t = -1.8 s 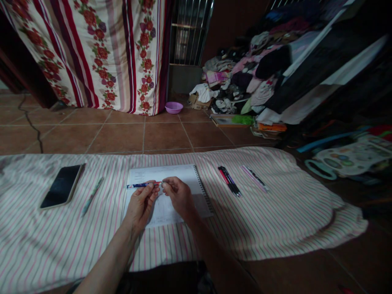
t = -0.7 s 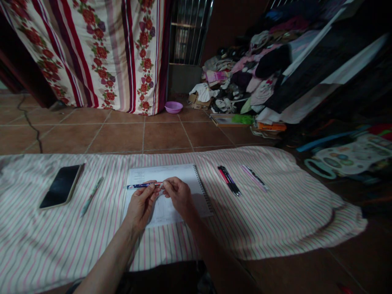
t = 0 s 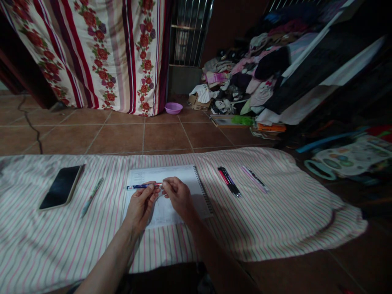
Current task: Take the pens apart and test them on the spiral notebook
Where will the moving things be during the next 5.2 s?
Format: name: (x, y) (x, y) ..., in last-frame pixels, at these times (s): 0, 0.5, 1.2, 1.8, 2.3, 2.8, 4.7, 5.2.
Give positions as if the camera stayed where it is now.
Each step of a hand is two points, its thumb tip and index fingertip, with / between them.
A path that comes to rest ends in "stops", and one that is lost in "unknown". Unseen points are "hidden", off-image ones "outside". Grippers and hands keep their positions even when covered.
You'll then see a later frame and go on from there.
dark blue pen: (143, 186) (143, 187) (145, 187) (144, 187) (144, 187) (147, 187) (164, 192) (168, 186)
left hand: (153, 187)/(153, 184) (153, 187)/(153, 184) (152, 188)/(153, 184) (153, 187)/(152, 184) (155, 187)/(154, 185) (163, 191)/(162, 180) (156, 201)/(166, 189) (158, 204)/(165, 183)
right hand: (164, 183)/(163, 184) (164, 185)/(162, 184) (163, 185)/(162, 182) (163, 185)/(162, 184) (163, 184)/(163, 183) (170, 178)/(169, 179) (175, 176)/(177, 178) (168, 184)/(169, 175)

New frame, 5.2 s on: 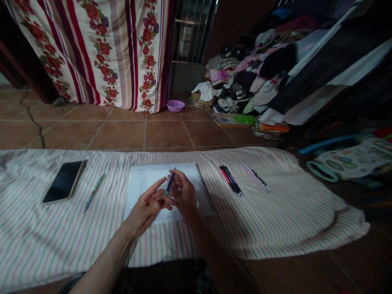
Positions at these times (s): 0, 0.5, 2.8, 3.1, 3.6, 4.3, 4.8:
dark blue pen: (170, 183) (179, 179) (229, 167) (248, 173) (248, 177) (234, 177) (233, 177)
left hand: (161, 201)/(167, 180) (152, 198)/(156, 195) (151, 200)/(153, 197) (153, 201)/(155, 198) stops
right hand: (171, 181)/(171, 172) (174, 179)/(172, 182) (227, 177)/(224, 174) (245, 181)/(252, 178) (249, 186)/(249, 181) (240, 185)/(239, 184) (239, 186)/(238, 182)

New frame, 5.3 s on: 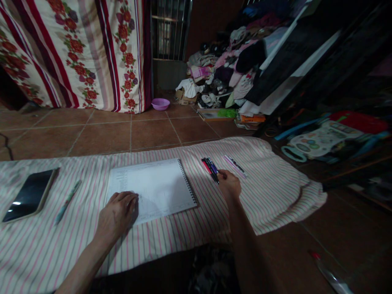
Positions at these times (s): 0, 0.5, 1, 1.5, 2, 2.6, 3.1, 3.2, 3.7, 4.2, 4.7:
pale green pen: (67, 203) (67, 203) (67, 203) (67, 203) (73, 197) (96, 187) (109, 188) (111, 188) (119, 190) (124, 189) (130, 197)
left hand: (135, 200)/(137, 197) (134, 200)/(138, 198) (112, 200)/(119, 195) (68, 198)/(69, 195) (74, 202)/(74, 199) (101, 189)/(96, 191) (111, 189)/(107, 189) (113, 189)/(110, 188) (125, 192)/(122, 188) (126, 196)/(127, 185) (132, 199)/(136, 196)
right hand: (220, 175)/(219, 171) (197, 169)/(194, 165) (152, 182)/(149, 180) (142, 185)/(138, 184) (142, 186)/(137, 185) (139, 189)/(134, 189) (134, 190)/(133, 185) (134, 189)/(133, 185) (139, 180)/(140, 180) (142, 178)/(145, 178) (139, 183)/(140, 182)

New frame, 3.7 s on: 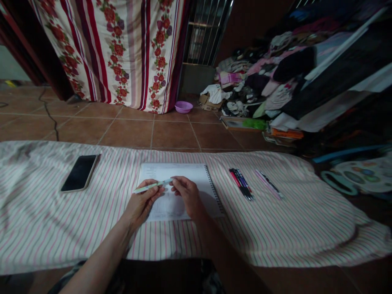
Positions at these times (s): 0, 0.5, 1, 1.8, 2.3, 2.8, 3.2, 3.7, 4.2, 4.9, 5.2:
pale green pen: (153, 185) (158, 185) (161, 194) (161, 192) (161, 193) (162, 189) (165, 186) (161, 191) stops
left hand: (158, 188)/(155, 183) (162, 192)/(161, 182) (163, 197)/(164, 193) (161, 196)/(164, 192) (159, 196)/(162, 193) (162, 196)/(161, 185) (163, 192)/(161, 184) (162, 196)/(162, 188) (161, 196)/(162, 186) (162, 195)/(161, 192) (163, 196)/(162, 191)
right hand: (173, 180)/(171, 179) (176, 178)/(176, 179) (172, 183)/(171, 181) (172, 183)/(172, 186) (172, 183)/(172, 185) (175, 180)/(176, 181) (182, 177)/(185, 176) (171, 183)/(171, 181) stops

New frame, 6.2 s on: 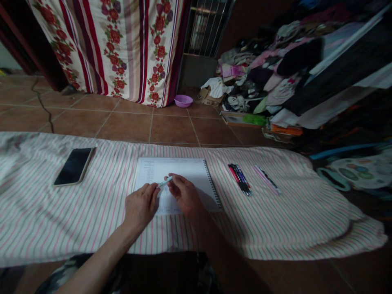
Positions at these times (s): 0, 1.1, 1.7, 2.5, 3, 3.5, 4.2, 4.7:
right hand: (172, 175)/(171, 174) (171, 177)/(172, 179) (171, 177)/(173, 181) (171, 179)/(173, 181) (171, 177)/(174, 183) (172, 177)/(170, 177) stops

